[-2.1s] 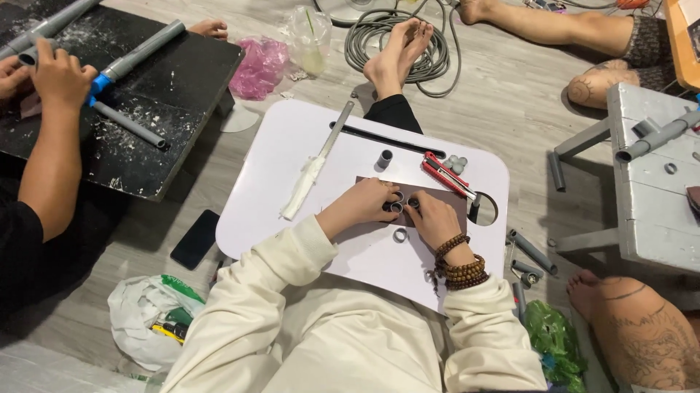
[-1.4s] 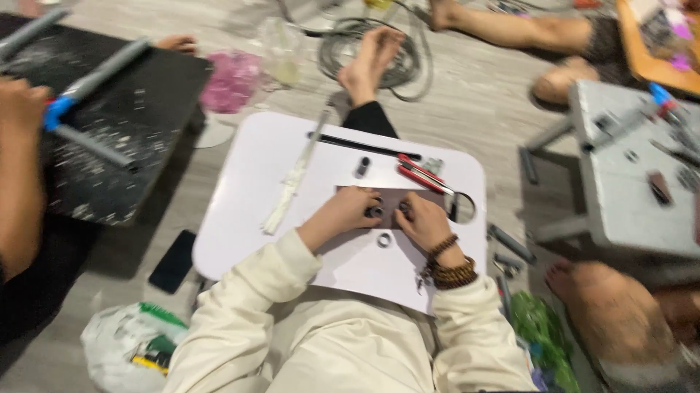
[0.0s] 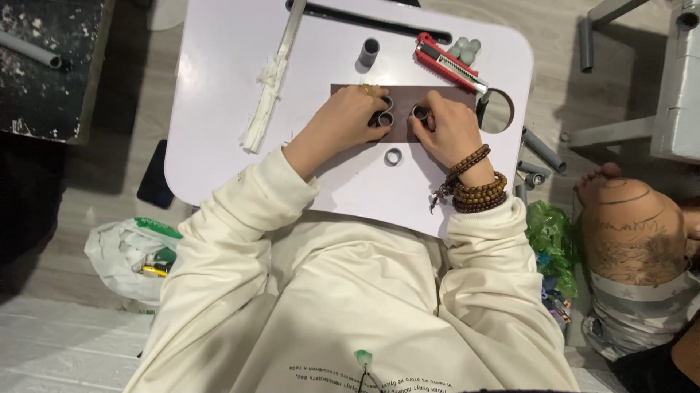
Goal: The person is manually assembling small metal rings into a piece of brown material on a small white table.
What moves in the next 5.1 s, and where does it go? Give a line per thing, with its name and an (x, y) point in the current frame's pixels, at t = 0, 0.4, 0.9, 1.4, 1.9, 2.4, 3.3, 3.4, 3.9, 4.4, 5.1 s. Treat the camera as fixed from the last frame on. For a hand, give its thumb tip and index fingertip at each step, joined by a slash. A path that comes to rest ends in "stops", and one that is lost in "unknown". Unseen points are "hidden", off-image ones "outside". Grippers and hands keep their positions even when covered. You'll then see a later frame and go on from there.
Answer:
short gray pipe ring: (420, 112) (409, 109) (407, 110) (406, 112) (407, 110) (420, 105) (418, 109) (418, 111) (417, 108) (438, 106) (408, 110)
right hand: (415, 120)/(423, 107) (403, 115)/(413, 103) (405, 117)/(405, 101) (405, 119)/(405, 102) (407, 123)/(410, 97) (421, 120)/(421, 94) (412, 116)/(421, 93) (412, 119)/(420, 103) (410, 111)/(418, 101) (428, 109)/(439, 97) (404, 124)/(408, 97)

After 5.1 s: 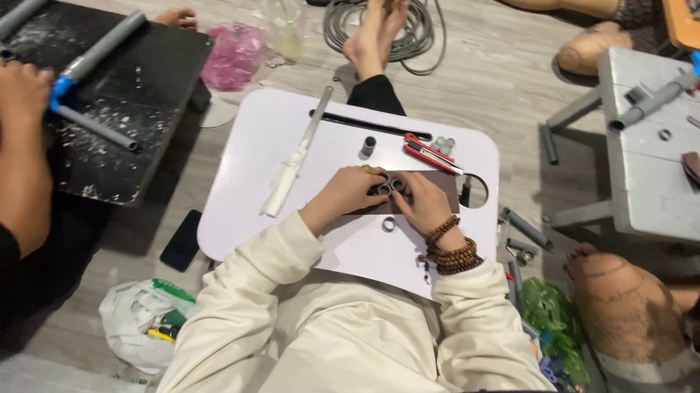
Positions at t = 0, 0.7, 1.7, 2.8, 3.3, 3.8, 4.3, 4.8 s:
right hand: (394, 195)/(396, 174) (404, 188)/(409, 173) (401, 190)/(405, 173) (396, 197)/(400, 182) (393, 194)/(400, 184) (395, 196)/(409, 188) (401, 192)/(401, 178) (403, 194)/(402, 180)

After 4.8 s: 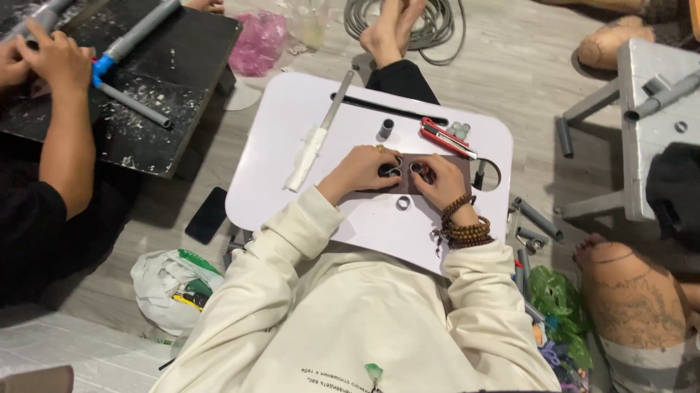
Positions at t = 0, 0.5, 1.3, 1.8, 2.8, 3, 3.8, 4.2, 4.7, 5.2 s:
short gray pipe ring: (417, 168) (415, 169) (417, 162) (409, 167) (409, 166) (408, 167) stops
right hand: (413, 175)/(413, 161) (410, 179)/(412, 161) (413, 168)/(414, 154) (408, 172)/(410, 159) (413, 174)/(409, 161) (411, 173)/(411, 163) (398, 173)/(409, 169) (402, 176)/(405, 164) (403, 172)/(402, 159) (399, 176)/(404, 154)

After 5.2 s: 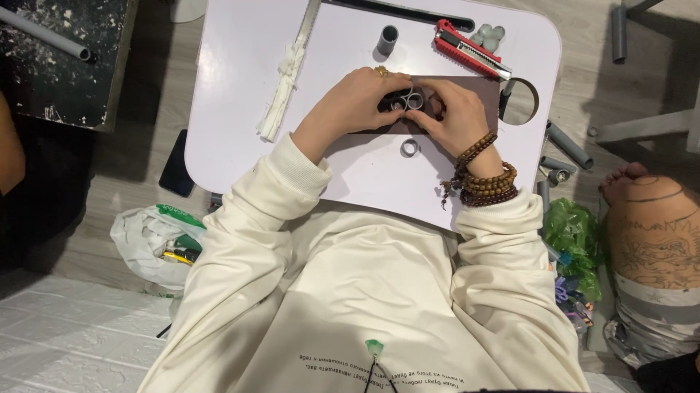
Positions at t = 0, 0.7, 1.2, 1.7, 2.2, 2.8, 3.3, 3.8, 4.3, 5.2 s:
left hand: (399, 115)/(409, 86) (398, 113)/(409, 87) (396, 114)/(408, 87) (396, 113)/(407, 93) (396, 112)/(407, 94) (405, 110)/(420, 92) (410, 114)/(417, 96) (409, 113)/(416, 94) (413, 113)/(419, 96) (410, 107)/(418, 93)
right hand: (409, 113)/(416, 81) (417, 111)/(418, 95) (422, 112)/(419, 85) (419, 110)/(416, 94) (418, 110)/(415, 93) (424, 107)/(421, 89) (419, 111)/(422, 86) (421, 105)/(420, 86) stops

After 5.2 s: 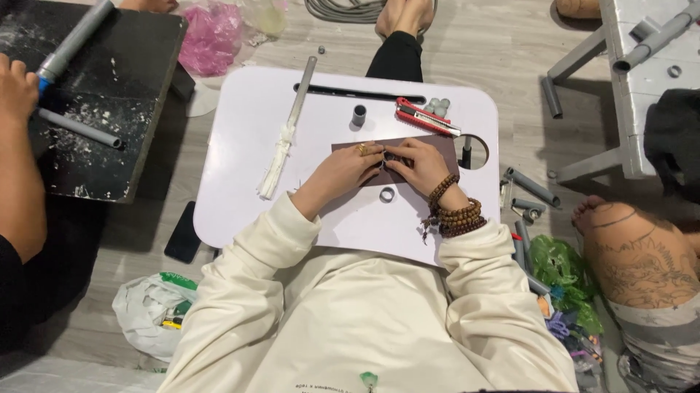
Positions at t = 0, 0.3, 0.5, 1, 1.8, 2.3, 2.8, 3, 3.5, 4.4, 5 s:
pair of short gray pipe rings: (377, 162) (379, 155) (378, 153) (378, 153) (377, 151) (375, 155) (373, 156) (374, 154) (368, 147) stops
short gray pipe ring: (389, 159) (388, 154) (389, 153) (388, 154) (388, 152) (389, 154) (402, 145) (396, 154) (400, 149) stops
brown sandpaper sheet: (395, 163) (393, 158) (395, 158) (393, 158) (395, 157) (393, 157) (391, 156) (393, 156) (388, 154) stops
left hand: (377, 168)/(383, 157) (378, 166)/(385, 154) (380, 161)/(386, 153) (379, 162)/(381, 151) (381, 164)/(385, 153) (379, 164)/(381, 154) (380, 163)/(382, 150) (379, 163)/(382, 148) (371, 155)/(376, 138) stops
right hand: (390, 164)/(385, 148) (390, 164)/(385, 145) (394, 163)/(387, 143) (394, 161)/(388, 144) (387, 161)/(387, 144) (387, 158)/(384, 145) (401, 153)/(400, 140) (394, 163)/(393, 149) (396, 157)/(397, 143) (400, 150)/(397, 136) (400, 153)/(393, 144)

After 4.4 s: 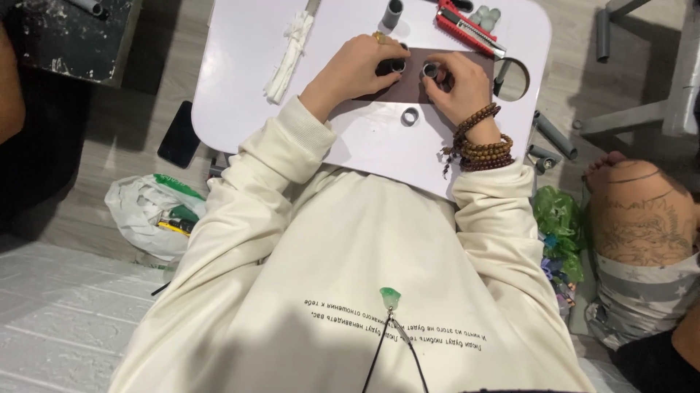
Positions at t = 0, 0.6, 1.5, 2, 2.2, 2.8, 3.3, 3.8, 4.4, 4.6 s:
pair of short gray pipe rings: (395, 62) (394, 61) (392, 60) (392, 64) (393, 63) (395, 64) (392, 67) (391, 67) (390, 73) (390, 77)
short gray pipe ring: (431, 70) (427, 75) (422, 85) (408, 92) (409, 92) (396, 93) (411, 94) (427, 82) (420, 84) (419, 85)
left hand: (394, 76)/(406, 56) (394, 78)/(404, 53) (392, 76)/(402, 53) (388, 78)/(400, 57) (385, 76)/(400, 55) (383, 71)/(399, 58) (382, 72)/(397, 59) (380, 73)/(396, 59) (384, 95)/(395, 68) (384, 93)/(395, 73)
right hand: (429, 78)/(429, 59) (427, 82)/(421, 69) (417, 90)/(417, 82) (405, 98)/(408, 89) (405, 99)/(409, 93) (396, 100)/(396, 87) (407, 101)/(408, 90) (427, 89)/(426, 76) (421, 96)/(417, 76) (421, 98)/(416, 72)

